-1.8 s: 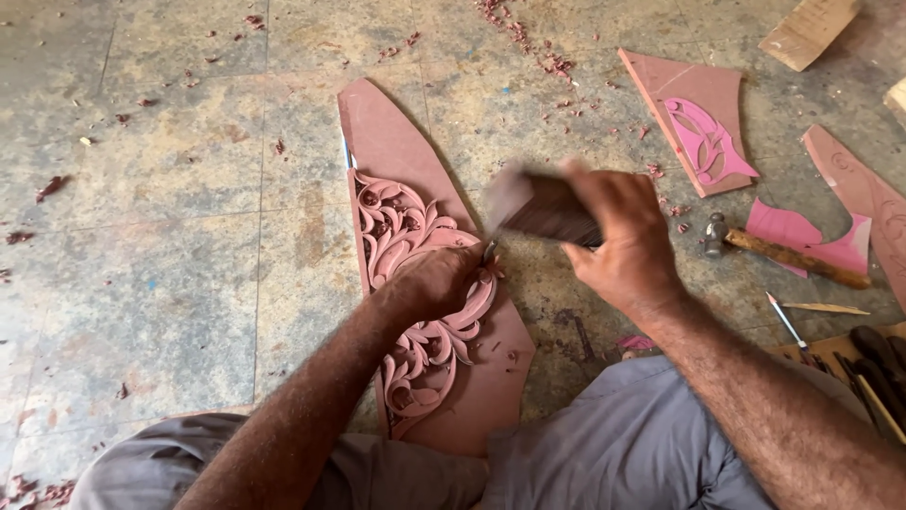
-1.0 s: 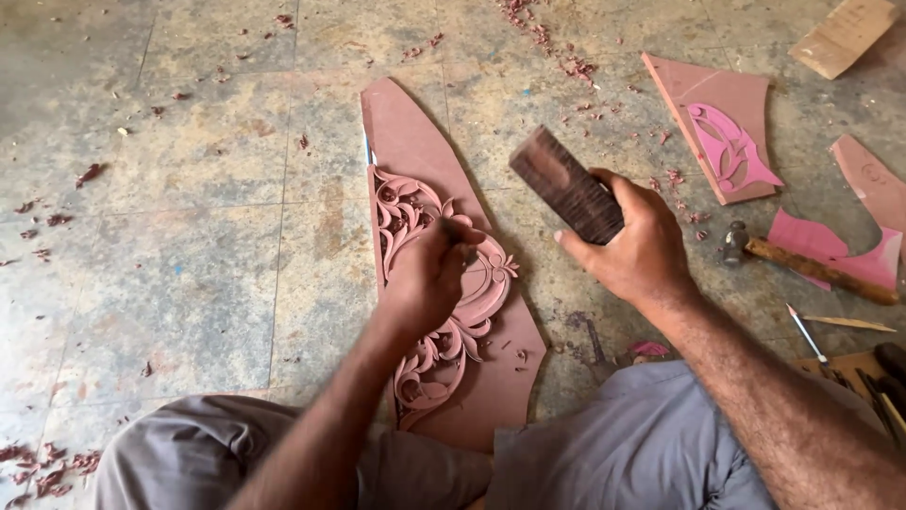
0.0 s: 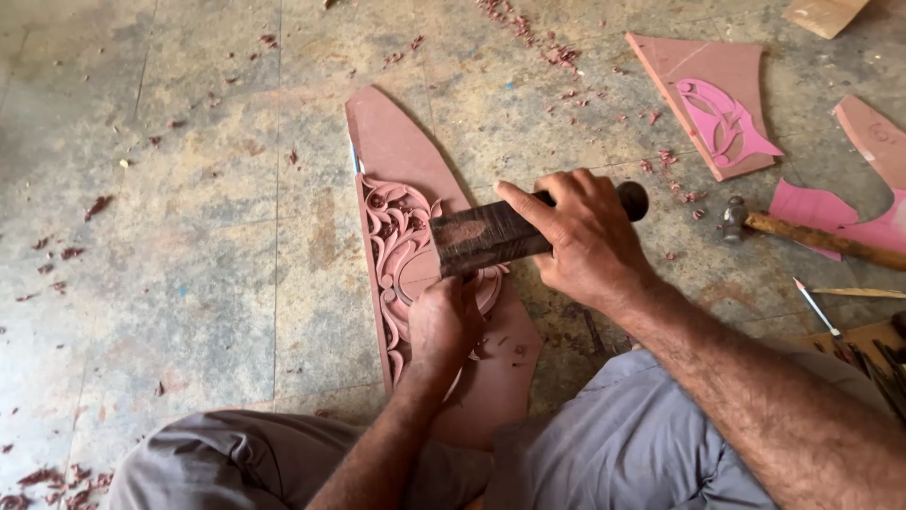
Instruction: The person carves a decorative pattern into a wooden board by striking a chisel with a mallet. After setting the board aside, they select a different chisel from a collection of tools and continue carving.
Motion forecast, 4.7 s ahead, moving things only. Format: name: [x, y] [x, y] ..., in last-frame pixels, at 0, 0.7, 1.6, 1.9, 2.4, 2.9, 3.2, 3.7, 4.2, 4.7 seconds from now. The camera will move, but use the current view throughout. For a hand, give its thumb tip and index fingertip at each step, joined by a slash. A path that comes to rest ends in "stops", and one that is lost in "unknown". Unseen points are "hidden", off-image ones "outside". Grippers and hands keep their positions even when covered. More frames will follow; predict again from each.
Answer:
dark wooden mallet: [527, 229] [531, 227] [556, 212] [565, 215] [545, 200] [496, 195] [463, 216] [468, 214] [481, 225] [480, 209]
thin all-metal chisel: hidden hidden [392, 226] [302, 265] [379, 244] [389, 243] [394, 253] [396, 248] [402, 243] [409, 238]
left hand: [473, 282]/[467, 292] [475, 278]/[475, 287] [419, 236]/[418, 239] [311, 267]/[324, 259] [387, 262]/[385, 250] [393, 257]/[392, 248] [396, 257]/[394, 257] [392, 263]/[394, 245] [407, 274]/[408, 250] [406, 251]/[411, 242]
right hand: [539, 248]/[501, 188] [549, 250]/[510, 191] [551, 250]/[562, 209] [557, 255]/[576, 229] [526, 247]/[560, 215] [494, 225]/[507, 148] [477, 247]/[461, 174] [485, 248]/[462, 168] [496, 261]/[473, 181] [492, 250]/[491, 172]

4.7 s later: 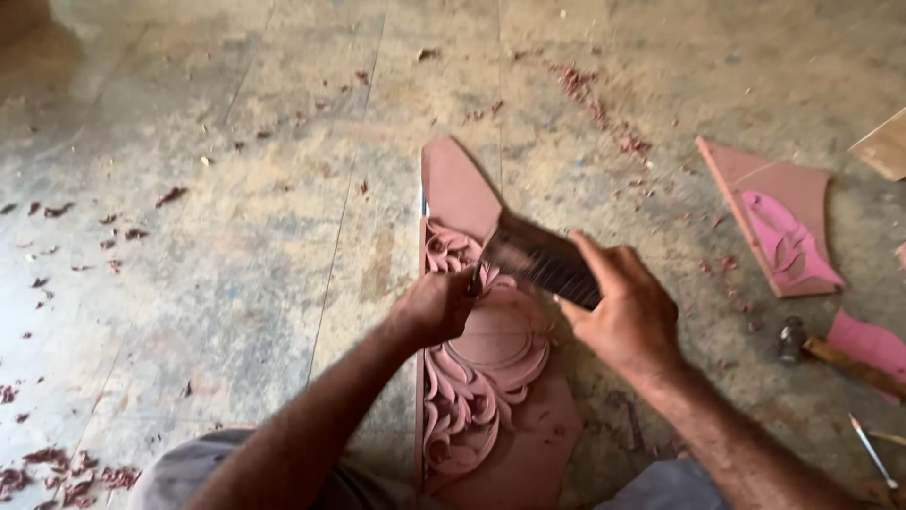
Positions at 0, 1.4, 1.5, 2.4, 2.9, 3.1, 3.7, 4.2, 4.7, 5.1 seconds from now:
dark wooden mallet: [559, 269] [606, 242] [586, 247] [584, 265] [605, 250] [579, 274] [571, 271] [553, 286] [527, 301] [525, 305]
thin all-metal chisel: [474, 280] [500, 279] [505, 279] [520, 288] [528, 293] [528, 306] [420, 313] [442, 326] stops
left hand: [469, 293]/[476, 285] [490, 300]/[500, 289] [493, 302]/[503, 287] [498, 300]/[511, 297] [511, 303]/[527, 296] [504, 312]/[521, 312] [431, 323]/[437, 322] [440, 335]/[445, 342] [437, 338]/[441, 346] [445, 344]/[462, 334]
right hand: [563, 312]/[579, 237] [582, 276]/[621, 208] [576, 266]/[609, 210] [593, 297]/[605, 223] [593, 288]/[623, 213] [592, 311]/[596, 232] [573, 305]/[589, 242] [556, 318]/[562, 248] [530, 315]/[523, 261] [528, 326]/[519, 267]

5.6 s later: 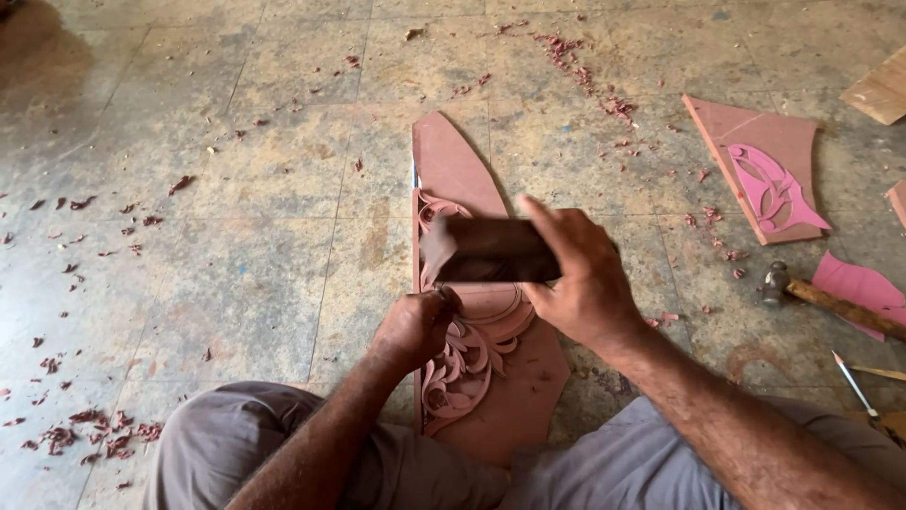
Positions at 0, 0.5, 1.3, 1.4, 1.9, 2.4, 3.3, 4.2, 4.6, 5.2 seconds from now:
dark wooden mallet: [510, 251] [511, 251] [515, 269] [518, 250] [542, 235] [534, 264] [544, 244] [551, 259] [568, 241] [686, 273]
thin all-metal chisel: [443, 296] [450, 297] [459, 299] [460, 299] [480, 297] [483, 297] [489, 298] [497, 294] [501, 292] [207, 267]
left hand: [453, 310]/[458, 311] [461, 311]/[464, 310] [463, 316]/[464, 321] [466, 316]/[474, 316] [484, 311]/[490, 305] [484, 307]/[489, 304] [492, 308]/[501, 300] [507, 310]/[508, 310] [511, 307]/[515, 302] [229, 252]/[243, 244]
right hand: [514, 279]/[518, 205] [508, 284]/[528, 192] [535, 277]/[512, 225] [523, 276]/[508, 223] [533, 258]/[547, 202] [538, 267]/[529, 224] [543, 261]/[533, 212] [553, 273]/[539, 220] [577, 267]/[558, 210] [673, 278]/[705, 268]

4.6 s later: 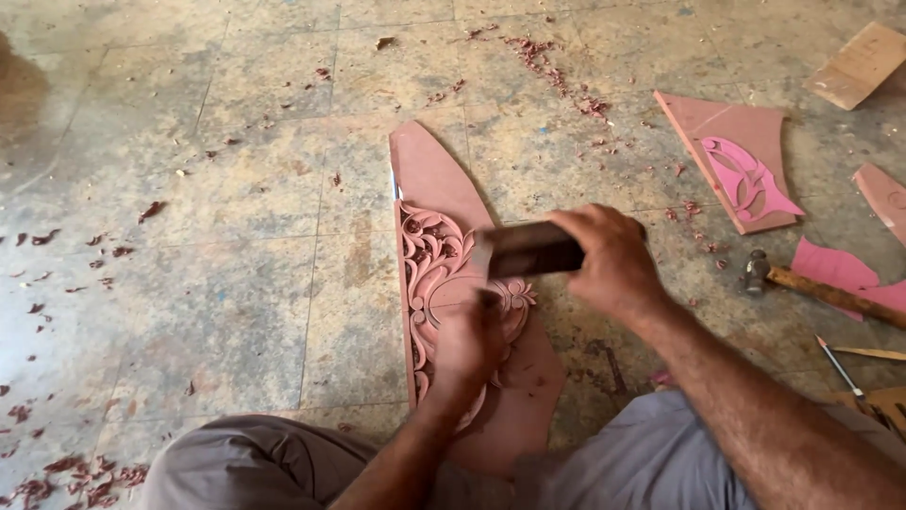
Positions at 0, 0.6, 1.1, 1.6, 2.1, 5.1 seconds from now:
dark wooden mallet: [549, 248] [668, 271] [702, 272] [675, 231] stops
thin all-metal chisel: [486, 300] [178, 295] [189, 265] [381, 281] [580, 267] outside
left hand: [496, 315]/[501, 310] [202, 278]/[216, 268] [202, 256]/[221, 249] [396, 288]/[405, 285] [441, 310]/[438, 310] unknown
right hand: [560, 272]/[538, 217] [654, 276]/[684, 264] [665, 224]/[693, 210] [497, 283]/[486, 285] [573, 265]/[568, 261] outside

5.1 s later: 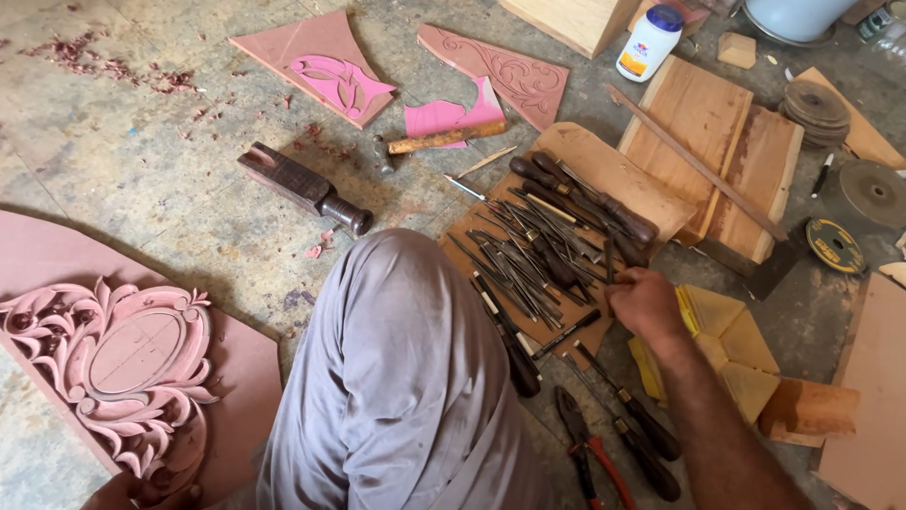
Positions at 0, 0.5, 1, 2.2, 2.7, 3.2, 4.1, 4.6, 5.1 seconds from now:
dark wooden mallet: [303, 188] [303, 188] [303, 188] [303, 188] [303, 188] [291, 194] [269, 204] [257, 206] [270, 181]
wide chisel with wooden handle: hidden hidden hidden [542, 133] [157, 241] [48, 314] [192, 274] [193, 276] [209, 279]
right hand: [604, 295]/[612, 283] [606, 299]/[610, 282] [587, 240]/[585, 225] [552, 150]/[553, 149] [178, 250]/[183, 256] [220, 246]/[231, 213] [238, 244]/[253, 211] [230, 255]/[240, 220] [226, 208]/[236, 172]

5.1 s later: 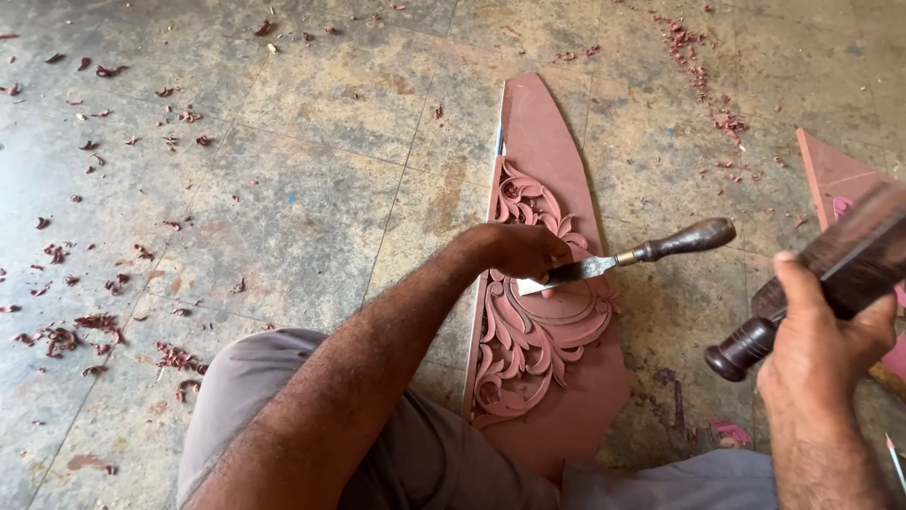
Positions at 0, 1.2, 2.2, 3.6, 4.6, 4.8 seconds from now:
dark wooden mallet: [828, 276] [818, 274] [763, 269] [743, 202] [763, 186] [715, 204]
wide chisel with wooden handle: [624, 258] [618, 253] [611, 254] [591, 228] [590, 231] [585, 234]
left hand: [549, 279]/[559, 279] [544, 281]/[556, 275] [544, 284]/[546, 279] [534, 285]/[555, 260] [533, 288]/[551, 268] [531, 292]/[553, 268]
right hand: [779, 267]/[828, 252] [757, 269]/[812, 259] [716, 281]/[763, 253] [733, 231]/[776, 184] [717, 225]/[763, 193] [697, 243]/[726, 199]

